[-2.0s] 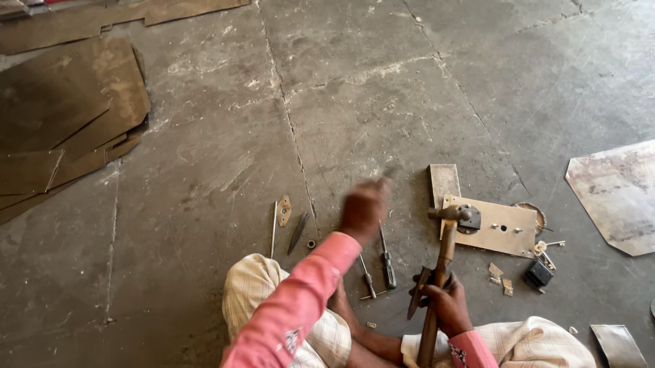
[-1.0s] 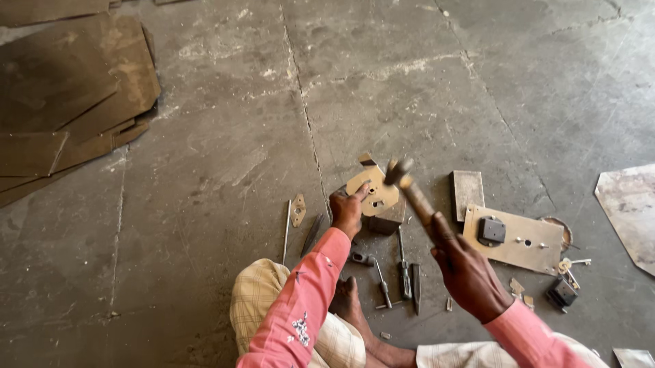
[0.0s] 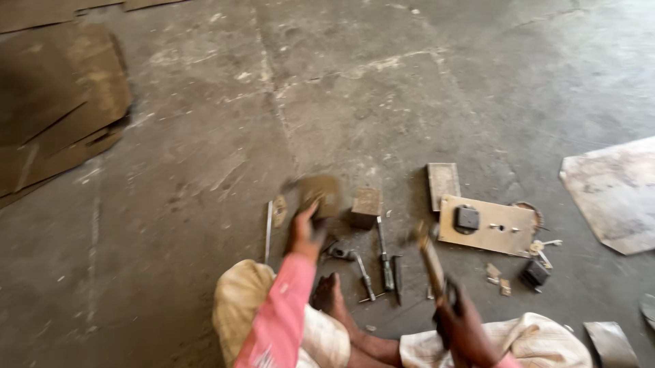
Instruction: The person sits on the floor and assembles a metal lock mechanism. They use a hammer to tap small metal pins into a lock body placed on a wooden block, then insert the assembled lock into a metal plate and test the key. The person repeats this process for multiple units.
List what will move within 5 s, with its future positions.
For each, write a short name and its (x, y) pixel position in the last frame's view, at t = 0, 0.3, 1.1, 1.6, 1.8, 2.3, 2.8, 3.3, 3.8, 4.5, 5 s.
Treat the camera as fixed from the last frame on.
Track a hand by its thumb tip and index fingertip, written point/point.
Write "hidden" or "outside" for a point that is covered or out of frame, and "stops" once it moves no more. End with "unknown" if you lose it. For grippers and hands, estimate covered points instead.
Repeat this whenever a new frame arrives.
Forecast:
wooden-handled ball-peen hammer: (438, 284) (428, 290) (404, 304) stops
octagonal slotted metal plate with bent tab: (319, 195) (297, 214) (303, 207) (283, 218) (226, 267) (281, 334) (279, 323) (286, 337) (288, 341) (288, 346) (284, 347)
rectangular metal plate with black lock body: (487, 225) (487, 225) (487, 225) (422, 205) (310, 296) (281, 342) (284, 346) (289, 352) (290, 356) (292, 362) (287, 366)
left hand: (317, 205)/(316, 192) (304, 222)/(287, 205) (269, 220)/(279, 206) (271, 254)/(274, 222) (205, 285)/(210, 255) (265, 341)/(260, 329) (260, 334)/(238, 331) (267, 328)/(249, 313) (272, 333)/(271, 327) (273, 347)/(270, 330) (268, 337)/(267, 336)
right hand: (432, 301)/(438, 277) (369, 260)/(391, 226) (369, 193)/(381, 176) (409, 243)/(416, 221) (333, 355)/(314, 330) (310, 335)/(310, 329) (308, 317)/(308, 306) (310, 327)/(315, 320) (314, 324)/(318, 331) (315, 326)/(319, 329) (310, 340)/(315, 333)

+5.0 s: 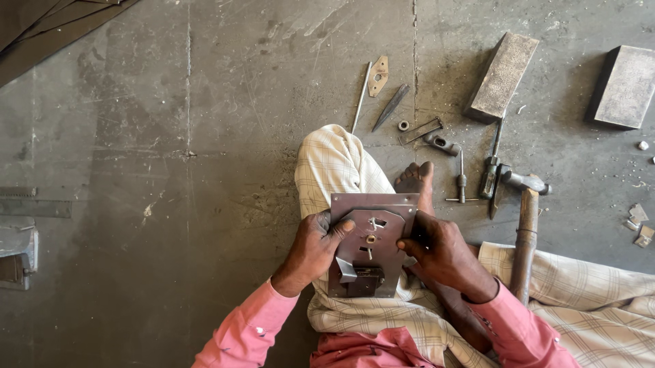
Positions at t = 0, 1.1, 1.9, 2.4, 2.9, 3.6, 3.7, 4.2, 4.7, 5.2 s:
wooden-handled ball-peen hammer: (526, 235) (526, 235) (526, 235) (526, 235) (518, 243) (538, 154) (529, 152) (533, 186) (536, 204) (536, 204)
octagonal slotted metal plate with bent tab: (370, 239) (366, 238) (362, 225) (354, 217) (465, 109) (476, 91) (477, 91) (474, 85) (359, 217) (359, 212)
rectangular metal plate with black lock body: (369, 246) (363, 245) (355, 233) (346, 235) (345, 243) (345, 243) (345, 243) (345, 243) (345, 243) (353, 231)
left hand: (355, 226)/(355, 222) (353, 223)/(353, 216) (337, 199)/(349, 188) (343, 228)/(335, 192) (464, 79)/(462, 70) (492, 80)/(465, 67) (493, 81)/(464, 69) (488, 66)/(461, 56) (350, 200)/(347, 187) (337, 201)/(322, 186)
right hand: (400, 242)/(406, 237) (398, 244)/(405, 236) (393, 255)/(399, 222) (382, 222)/(372, 205) (493, 237)/(536, 210) (515, 154)/(551, 122) (512, 153)/(543, 120) (524, 176)/(550, 156) (387, 223)/(385, 208) (384, 215)/(396, 198)

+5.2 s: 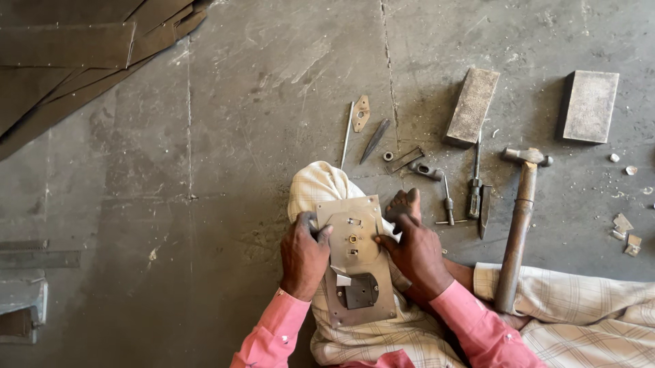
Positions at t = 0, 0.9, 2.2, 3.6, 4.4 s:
octagonal slotted metal plate with bent tab: (353, 239) (365, 272) (351, 255) (352, 255) (439, 178)
rectangular metal plate with black lock body: (355, 261) (378, 276) (361, 269) (360, 271) (374, 295)
left hand: (331, 230)/(316, 217) (346, 268)/(347, 244) (336, 243)/(335, 239) (338, 254)/(334, 240) (437, 176)/(429, 160)
right hand: (378, 241)/(388, 223) (396, 262)/(399, 266) (351, 307)/(344, 284) (360, 310)/(350, 282) (510, 199)/(485, 200)

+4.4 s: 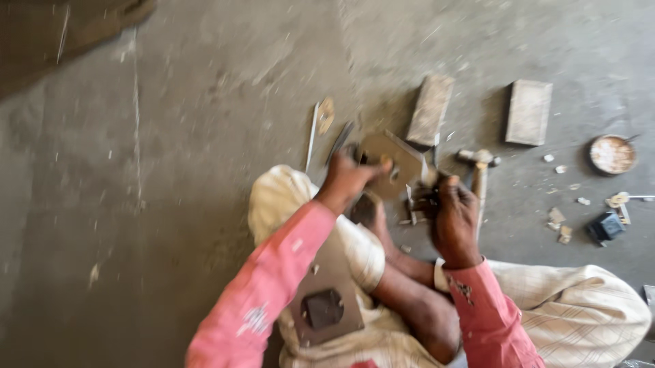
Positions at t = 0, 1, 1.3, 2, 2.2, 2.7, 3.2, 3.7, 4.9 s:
wooden-handled ball-peen hammer: (480, 199) (466, 180) (470, 188) (448, 205) (461, 204) stops
octagonal slotted metal plate with bent tab: (390, 166) (406, 111) (404, 112) (399, 114) (405, 121) (322, 258) (322, 255) (333, 273) (336, 284)
rectangular metal plate with black lock body: (323, 291) (323, 291) (323, 291) (323, 291) (323, 291) (323, 291) (331, 274) (338, 281) (339, 288)
left hand: (388, 164)/(379, 149) (409, 112)/(387, 112) (408, 111)/(388, 111) (405, 108)/(387, 109) (407, 119)/(406, 115) (291, 232)/(292, 218) (311, 264)/(274, 236) (311, 263)/(309, 244) (318, 272)/(319, 269)
right hand: (453, 181)/(431, 184) (445, 210)/(478, 175) (451, 202)/(461, 186) (439, 212)/(443, 195) (449, 205)/(445, 197) (341, 253)/(332, 248) (348, 251)/(360, 241) (363, 263)/(367, 260) (364, 278)/(371, 271)

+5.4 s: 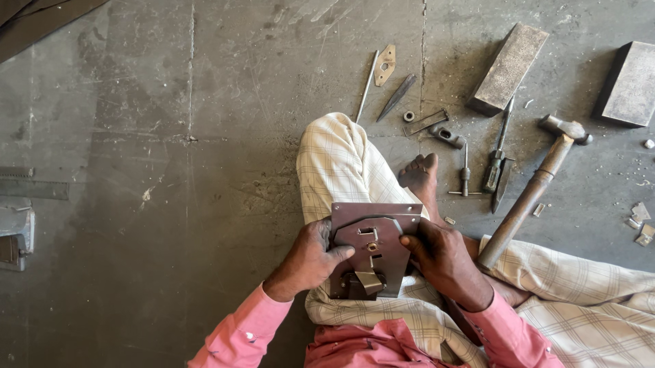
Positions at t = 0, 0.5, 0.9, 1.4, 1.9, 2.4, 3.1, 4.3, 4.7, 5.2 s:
octagonal slotted metal plate with bent tab: (372, 247) (370, 247) (370, 249) (370, 243) hidden hidden (474, 179) (388, 224) stops
rectangular metal plate with black lock body: (372, 252) (370, 252) (369, 254) (369, 248) (460, 181) (507, 208) (467, 182) (386, 233) stops
left hand: (360, 245)/(358, 228) (355, 236)/(355, 227) (353, 237)/(355, 232) (352, 228)/(356, 218) (439, 195)/(426, 138) (476, 168)/(457, 190) (460, 193)/(458, 171) (368, 213)/(374, 206) (368, 215)/(374, 204) (365, 218)/(369, 206)
right hand: (404, 240)/(408, 239) (401, 247)/(409, 242) (400, 252)/(407, 246) (400, 243)/(407, 230) (472, 240)/(494, 195) (551, 269)/(548, 199) (432, 243)/(457, 223) (416, 231)/(415, 228) stops

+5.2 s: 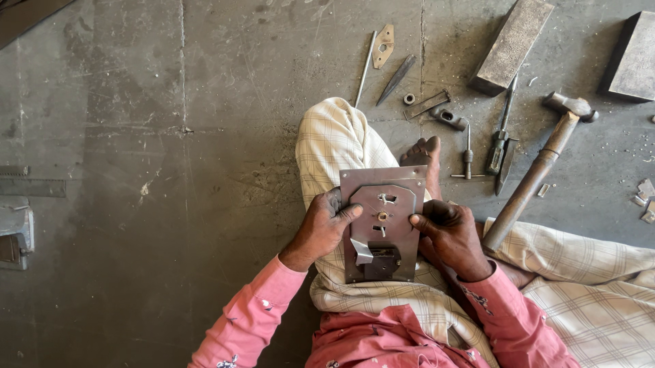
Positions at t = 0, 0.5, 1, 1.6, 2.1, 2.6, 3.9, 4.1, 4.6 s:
octagonal slotted metal plate with bent tab: (382, 217) (382, 218) (382, 219) (385, 208) (415, 166) hidden (403, 195) (379, 209) (358, 207)
rectangular metal plate with black lock body: (382, 226) (382, 227) (381, 227) (383, 216) (411, 174) (485, 220) (401, 204) (376, 225) (360, 229)
left hand: (362, 210)/(365, 197) (361, 210)/(365, 198) (362, 211)/(365, 198) (361, 201)/(361, 188) (406, 179)/(392, 186) (461, 183)/(475, 154) (382, 188)/(381, 160) (361, 199)/(356, 165) (347, 214)/(339, 175)
right hand: (413, 220)/(411, 219) (413, 221)/(411, 221) (413, 221)/(413, 222) (414, 206)/(418, 201) (395, 218)/(415, 192) (502, 250)/(507, 215) (383, 262)/(401, 230) (411, 224)/(419, 200) (378, 208)/(385, 184)

